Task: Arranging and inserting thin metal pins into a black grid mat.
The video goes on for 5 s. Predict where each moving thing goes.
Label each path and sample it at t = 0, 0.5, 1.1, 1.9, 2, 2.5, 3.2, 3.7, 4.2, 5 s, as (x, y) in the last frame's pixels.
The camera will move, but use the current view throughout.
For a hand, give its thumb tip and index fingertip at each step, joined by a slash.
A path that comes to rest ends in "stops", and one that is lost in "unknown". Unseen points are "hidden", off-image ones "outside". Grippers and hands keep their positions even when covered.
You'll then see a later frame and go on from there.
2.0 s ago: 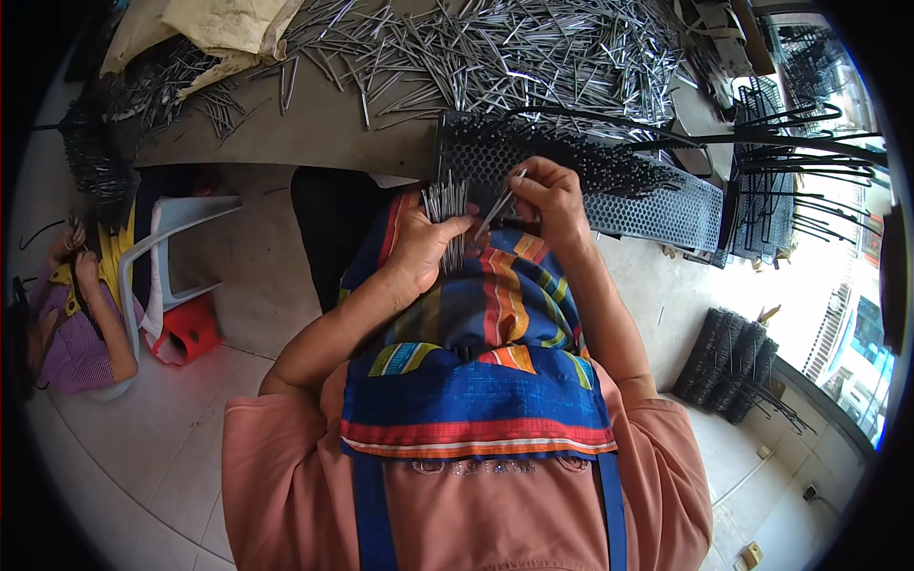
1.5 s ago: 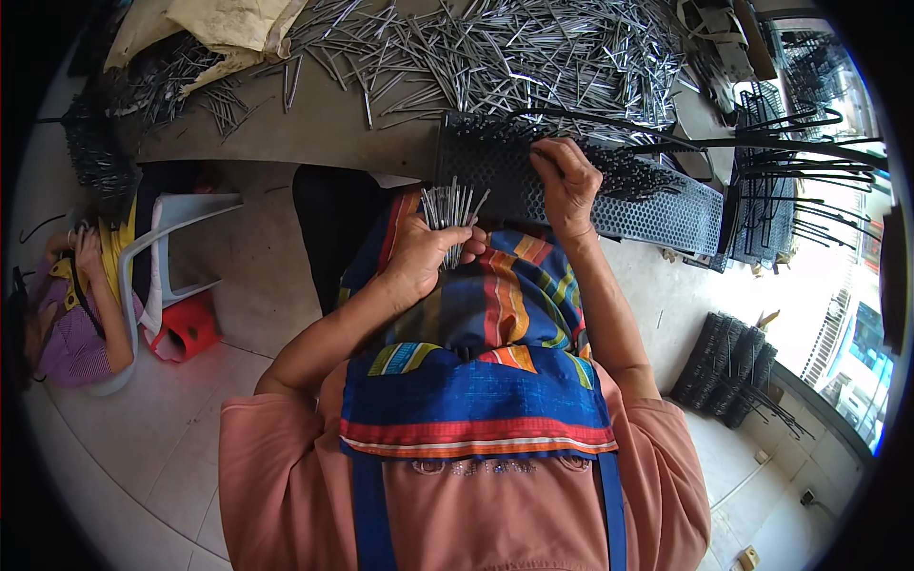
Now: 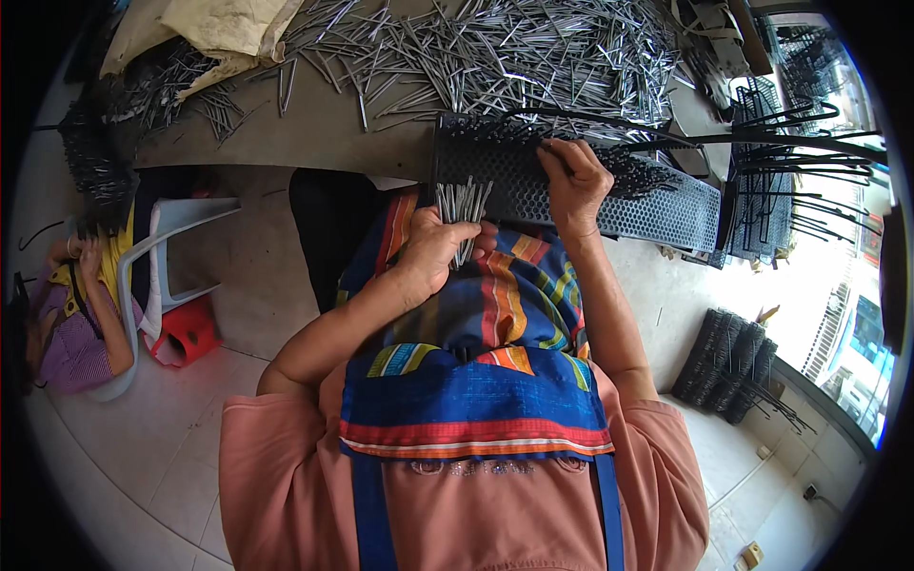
bundle of thin metal pins: (461, 218) (474, 210) (473, 237) (464, 220) (463, 217) (466, 212) (463, 224) (434, 236) (425, 226) (429, 212)
left hand: (477, 226)/(482, 212) (495, 213)/(499, 202) (483, 249)/(495, 238) (479, 230)/(488, 218) (478, 226)/(485, 211) (483, 222)/(490, 207) (482, 228)/(487, 211) (445, 249)/(454, 236) (440, 234)/(446, 215) (447, 214)/(450, 196)
right hand: (545, 152)/(550, 143) (526, 179)/(529, 175) (568, 151)/(572, 144) (562, 154)/(566, 144) (558, 152)/(563, 144) (550, 172)/(558, 175) (494, 194)/(495, 195) (487, 141)/(486, 133) (473, 139)/(474, 131) (466, 162)/(470, 156)

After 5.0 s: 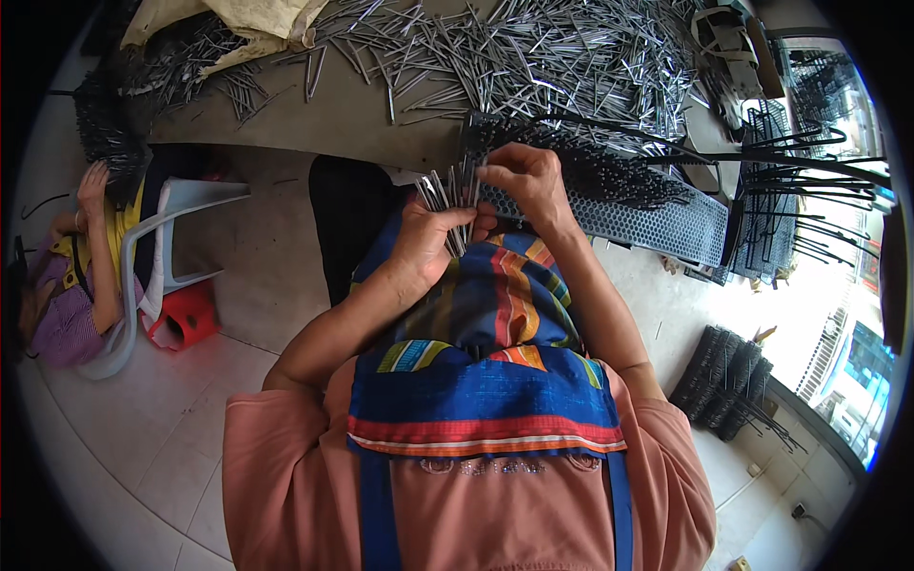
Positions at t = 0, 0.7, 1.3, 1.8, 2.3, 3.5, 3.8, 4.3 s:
bundle of thin metal pins: (453, 207) (455, 230) (462, 211) (461, 203) (454, 218) (469, 240) (474, 225) (479, 214)
left hand: (471, 211)/(475, 193) (467, 239)/(474, 229) (478, 212)/(480, 200) (479, 203)/(477, 189) (472, 219)/(467, 201) (483, 242)/(491, 240) (485, 229)/(493, 218) (496, 215)/(500, 202)
right hand: (493, 161)/(497, 155) (529, 147)/(530, 140) (513, 149)/(516, 141) (507, 151)/(511, 146) (495, 143)/(497, 137) (547, 147)/(548, 140) (531, 152)/(534, 145) (525, 167)/(531, 163)

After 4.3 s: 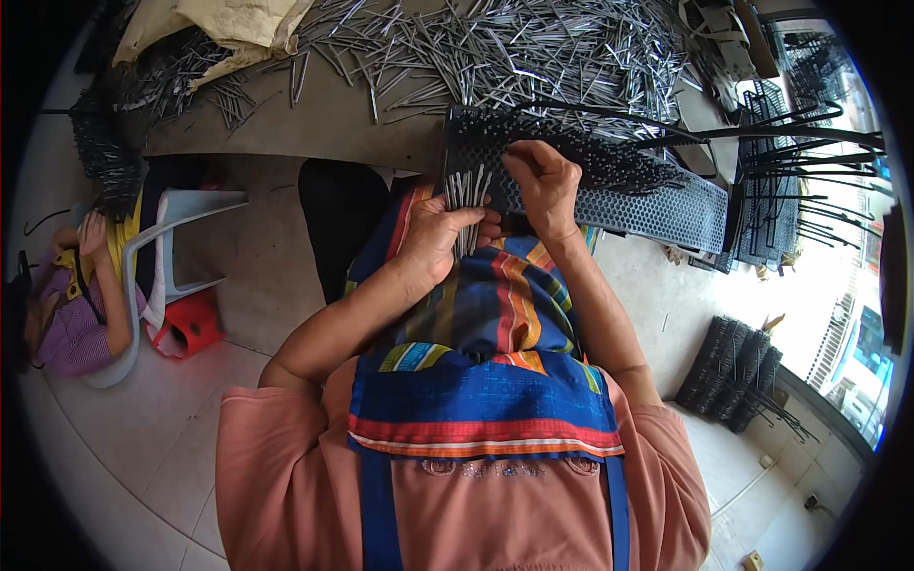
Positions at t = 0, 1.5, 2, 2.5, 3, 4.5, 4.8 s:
bundle of thin metal pins: (466, 208) (479, 203) (480, 215) (483, 214) (496, 199) (524, 209) (503, 218)
left hand: (483, 209)/(487, 195) (493, 201)/(496, 194) (491, 211)/(498, 203) (496, 213)/(501, 204) (509, 201)/(516, 192) (533, 209)/(542, 210) (514, 210)/(525, 211)
right hand: (510, 159)/(517, 154) (524, 159)/(527, 158) (551, 144)/(554, 140) (548, 148)/(551, 142) (537, 163)/(541, 160) (534, 197)/(536, 197) (600, 164)/(602, 163)

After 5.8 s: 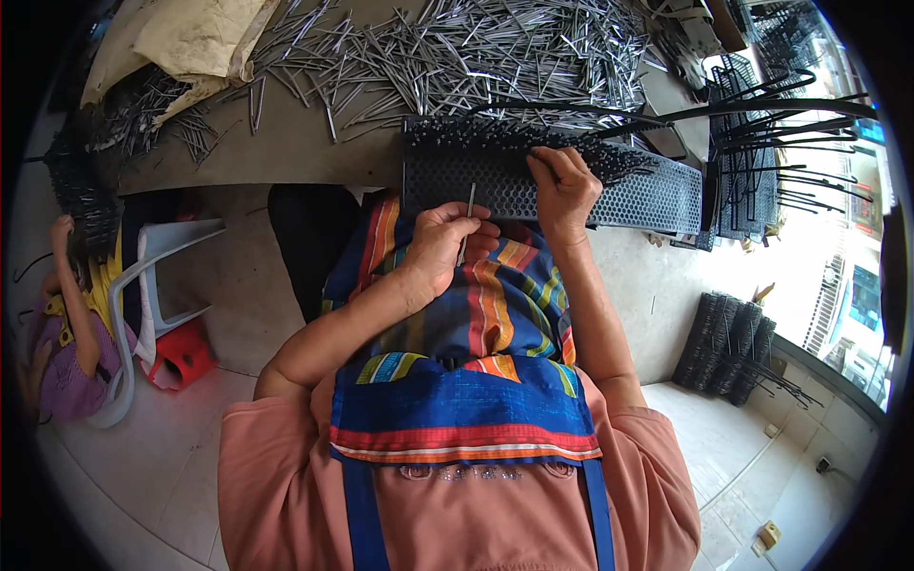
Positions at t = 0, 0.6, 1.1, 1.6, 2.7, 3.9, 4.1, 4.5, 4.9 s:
left hand: (476, 219)/(487, 213) (478, 222)/(491, 215) (499, 223)/(512, 220) (485, 197)/(489, 191) (485, 205)/(488, 196) (426, 97)/(466, 46) (438, 87)/(459, 39) (446, 71)/(466, 47) (410, 6)/(403, 2)
right hand: (535, 157)/(539, 150) (539, 160)/(535, 146) (518, 196)/(519, 185) (544, 155)/(549, 153) (541, 158)/(542, 156) (502, 225)/(503, 217) (501, 225)/(502, 217) (498, 223)/(501, 217) (503, 165)/(508, 155)

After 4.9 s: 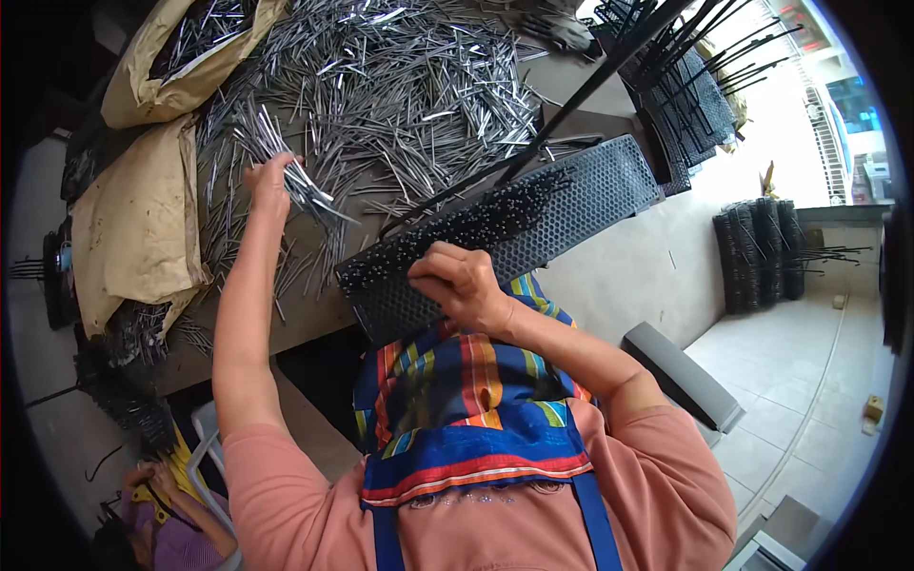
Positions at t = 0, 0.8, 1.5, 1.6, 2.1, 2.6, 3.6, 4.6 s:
bundle of thin metal pins: (286, 168) (306, 159) (299, 210) (298, 206) (345, 290) (408, 356) (393, 351) (389, 360)
left hand: (295, 157)/(288, 155) (315, 142)/(312, 138) (317, 214)/(312, 207) (308, 214)/(305, 211) (360, 301)/(363, 272) (433, 367)/(432, 340) (417, 352)/(410, 340) (409, 361)/(403, 350)
right hand: (422, 280)/(420, 272) (331, 127)/(329, 145) (341, 91)/(344, 95) (347, 117)/(364, 99) (287, 239)/(278, 214) (429, 308)/(419, 311) (434, 316)/(434, 320) (380, 292)/(370, 287)

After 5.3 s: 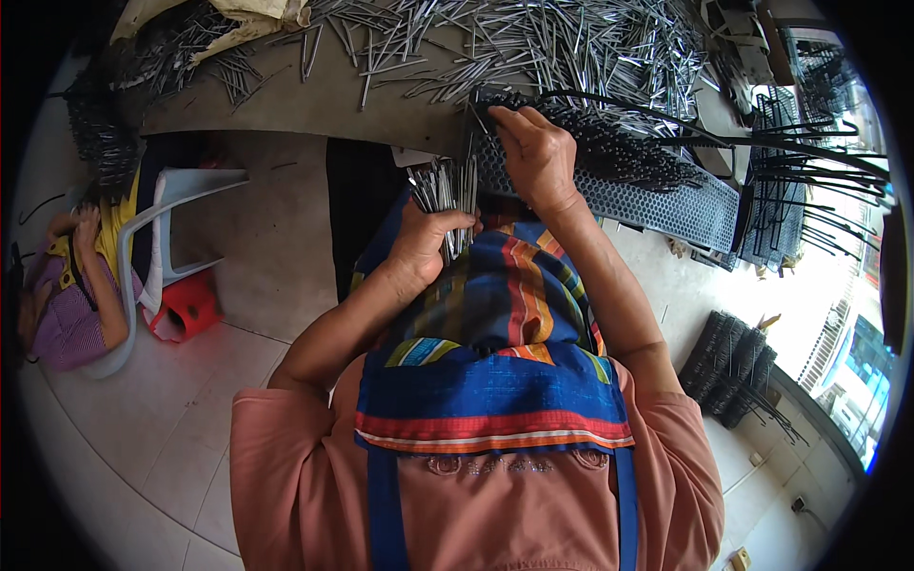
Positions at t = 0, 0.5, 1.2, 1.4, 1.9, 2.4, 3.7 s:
bundle of thin metal pins: (448, 203) (453, 202) (445, 201) (450, 200) (456, 201) (465, 214) (466, 204)
left hand: (469, 217)/(470, 198) (472, 224)/(470, 197) (468, 222)/(464, 195) (474, 219)/(470, 191) (480, 219)/(478, 190) (484, 226)/(488, 206) (488, 220)/(489, 200)
right hand: (504, 127)/(494, 110) (488, 111)/(484, 93) (505, 112)/(504, 106) (500, 130)/(500, 120) (503, 135)/(502, 130) (547, 150)/(546, 148) (518, 122)/(521, 117)

